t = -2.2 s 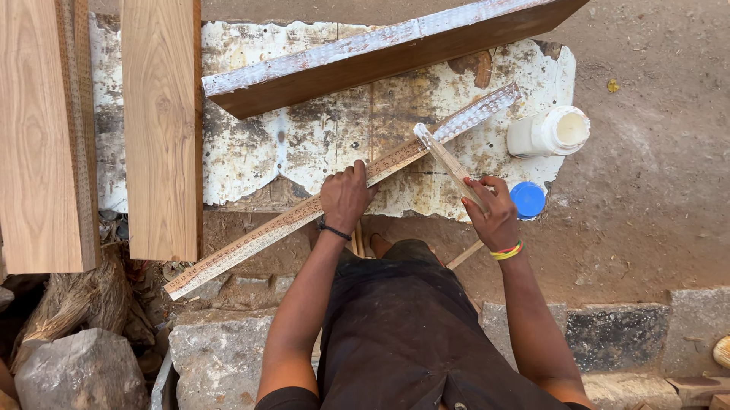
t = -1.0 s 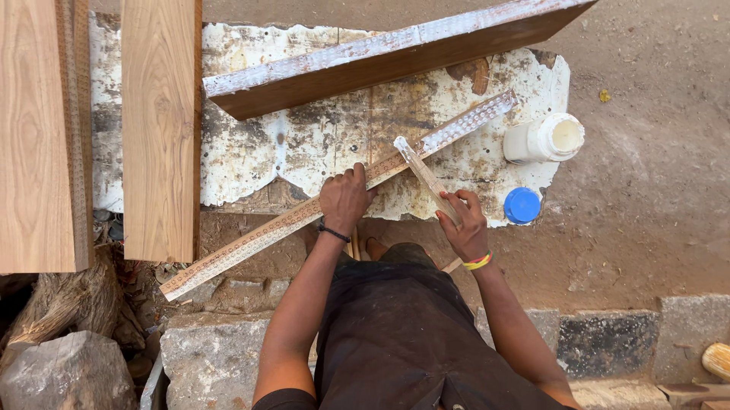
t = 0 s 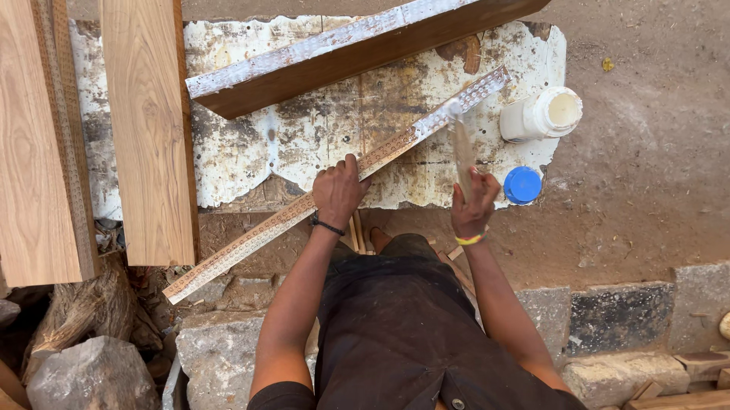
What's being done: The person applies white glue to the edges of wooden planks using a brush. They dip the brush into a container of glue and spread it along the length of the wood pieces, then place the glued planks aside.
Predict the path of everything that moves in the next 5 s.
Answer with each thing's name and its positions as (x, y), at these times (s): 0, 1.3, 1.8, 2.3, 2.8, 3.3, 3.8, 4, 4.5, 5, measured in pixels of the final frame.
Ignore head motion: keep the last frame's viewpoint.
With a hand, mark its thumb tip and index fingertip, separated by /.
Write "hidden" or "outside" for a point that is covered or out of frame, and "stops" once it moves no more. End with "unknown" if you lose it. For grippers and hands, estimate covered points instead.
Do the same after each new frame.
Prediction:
wooden glue spreader stick: (464, 157) (417, 146) (426, 181) (442, 170) (411, 164) (414, 187) (439, 198) (469, 191) (459, 184) (408, 171)
right hand: (456, 186)/(473, 169) (421, 181)/(427, 165) (428, 208)/(440, 196) (444, 191)/(440, 190) (420, 183)/(414, 192) (426, 205)/(420, 217) (449, 215)/(442, 224) (465, 220)/(456, 215) (454, 214)/(431, 207) (420, 193)/(400, 203)

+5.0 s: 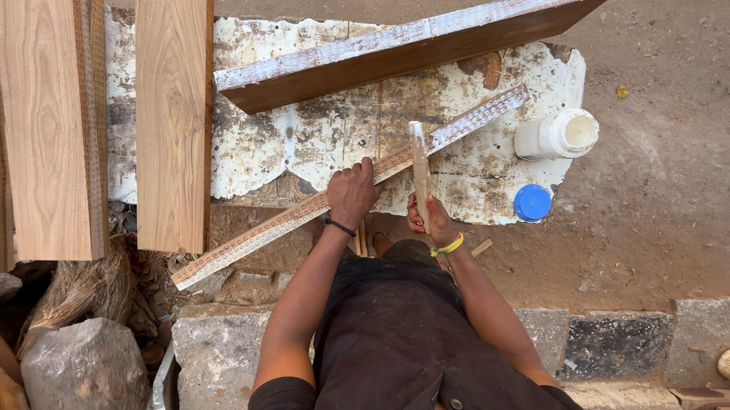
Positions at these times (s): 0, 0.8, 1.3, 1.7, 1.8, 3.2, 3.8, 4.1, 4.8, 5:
wooden glue spreader stick: (421, 174) (452, 202) (435, 170) (445, 182) (445, 181) (427, 207) (456, 171) (454, 167) (431, 194) (448, 189)
right hand: (433, 197)/(412, 206) (457, 228)/(451, 228) (441, 194)/(443, 191) (449, 206)/(452, 203) (451, 205)/(454, 203) (451, 228)/(453, 214) (465, 203)/(467, 185) (469, 199)/(472, 183) (439, 232)/(443, 211) (452, 225)/(456, 206)

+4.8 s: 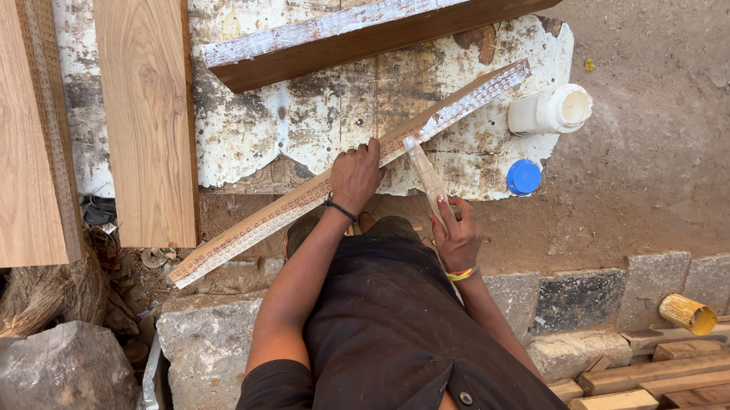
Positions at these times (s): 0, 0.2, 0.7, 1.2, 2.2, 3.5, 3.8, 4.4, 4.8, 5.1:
wooden glue spreader stick: (429, 180) (446, 175) (467, 150) (449, 162) (452, 176) (549, 103) (529, 105) (533, 135) (500, 137) (526, 153)
right hand: (435, 219)/(441, 198) (448, 212)/(453, 193) (471, 183)/(472, 168) (459, 194)/(465, 179) (460, 205)/(468, 187) (537, 143)/(553, 126) (527, 142)/(543, 127) (517, 164)/(535, 152) (496, 171)/(509, 158) (527, 181)/(527, 171)

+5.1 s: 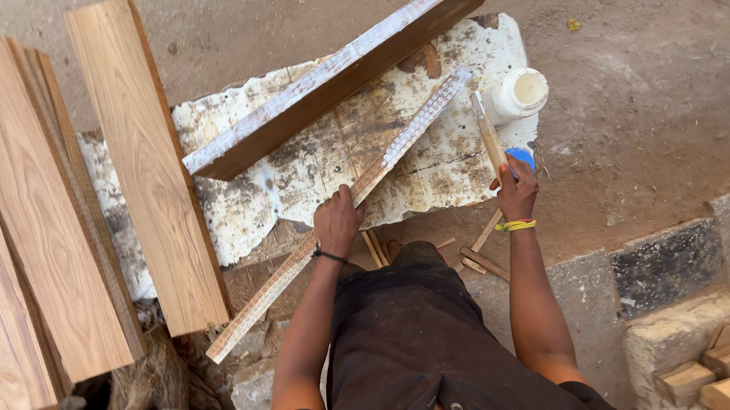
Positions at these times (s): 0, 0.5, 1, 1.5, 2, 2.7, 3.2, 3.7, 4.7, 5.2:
wooden glue spreader stick: (489, 139) (481, 134) (455, 161) (427, 195) (407, 214) (464, 197) (574, 124) (529, 73) (567, 108) (559, 117)
narrow wooden plank with partly glued edge: (342, 211) (343, 211) (342, 211) (342, 209) (344, 203) (344, 209) (351, 205) (355, 204) (350, 209) (365, 192)
left hand: (366, 203)/(345, 200) (361, 205)/(342, 202) (361, 207)/(341, 204) (359, 207)/(339, 204) (362, 208)/(342, 200) (366, 207)/(347, 198) (372, 200)/(352, 195) (375, 199)/(356, 198) (381, 190)/(361, 188) (390, 179)/(373, 172)
right hand: (500, 166)/(499, 155) (495, 159)/(494, 149) (469, 189)/(468, 178) (445, 223)/(442, 210) (436, 237)/(432, 223) (469, 230)/(474, 216) (587, 153)/(593, 140) (539, 80)/(538, 84) (587, 120)/(589, 111) (578, 135)/(576, 127)

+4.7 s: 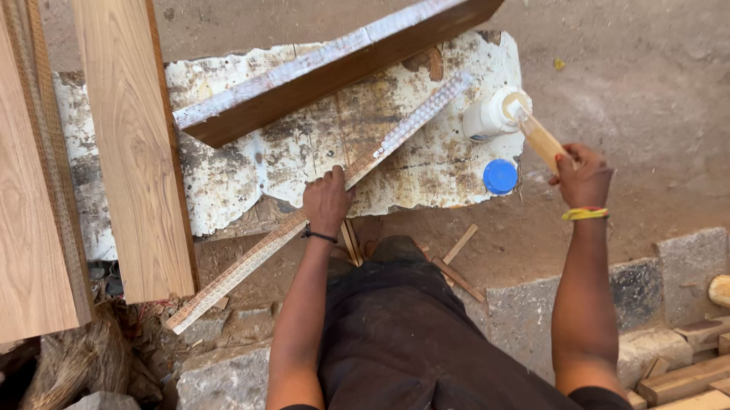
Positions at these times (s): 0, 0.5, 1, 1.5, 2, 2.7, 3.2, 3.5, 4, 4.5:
wooden glue spreader stick: (542, 139) (534, 148) (530, 136) (480, 166) (468, 163) (445, 162) (427, 161) (415, 162) (393, 184) (391, 191)
narrow wooden plank with partly glued edge: (323, 200) (341, 187) (340, 187) (323, 196) (348, 169) (359, 154) (359, 156) (358, 152) stops
left hand: (357, 187)/(338, 182) (368, 178)/(352, 168) (368, 187)/(351, 173) (327, 209)/(309, 199) (342, 180)/(333, 173) (345, 180)/(327, 165) (305, 202)/(286, 187) stops
right hand: (558, 153)/(561, 146) (548, 168)/(548, 160) (529, 170)/(517, 166) (470, 197)/(472, 180) (473, 192)/(458, 179) (442, 196)/(452, 178) (424, 194)/(434, 175) (412, 201)/(420, 179) (396, 226)/(399, 199) (410, 225)/(412, 203)

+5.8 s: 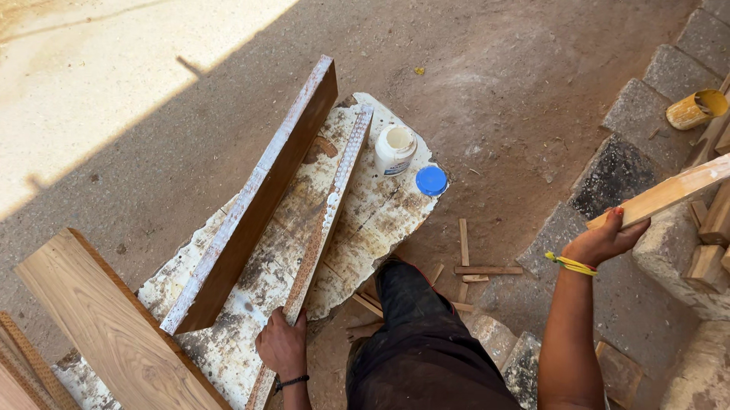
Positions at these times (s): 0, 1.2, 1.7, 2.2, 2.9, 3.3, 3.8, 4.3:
wooden glue spreader stick: (665, 194) (672, 202) (674, 198) (673, 198) (665, 196) (672, 196) (599, 174) (405, 182)
narrow wooden plank with partly glued edge: (315, 251) (311, 250) (310, 249) (314, 251) (312, 251) (314, 255) (307, 266) (316, 260)
left hand: (306, 314)/(281, 317) (300, 317)/(276, 321) (300, 317)/(276, 322) (303, 323)/(277, 326) (300, 325)/(278, 333) (302, 328)/(280, 340) (300, 326)/(276, 325) (307, 329)/(283, 333)
right hand: (618, 210)/(640, 202) (619, 220)/(639, 214) (621, 218)/(646, 213) (616, 220)/(649, 215) (609, 223)/(638, 215) (617, 219)/(639, 213) (565, 207)/(576, 198) (419, 208)/(419, 190)

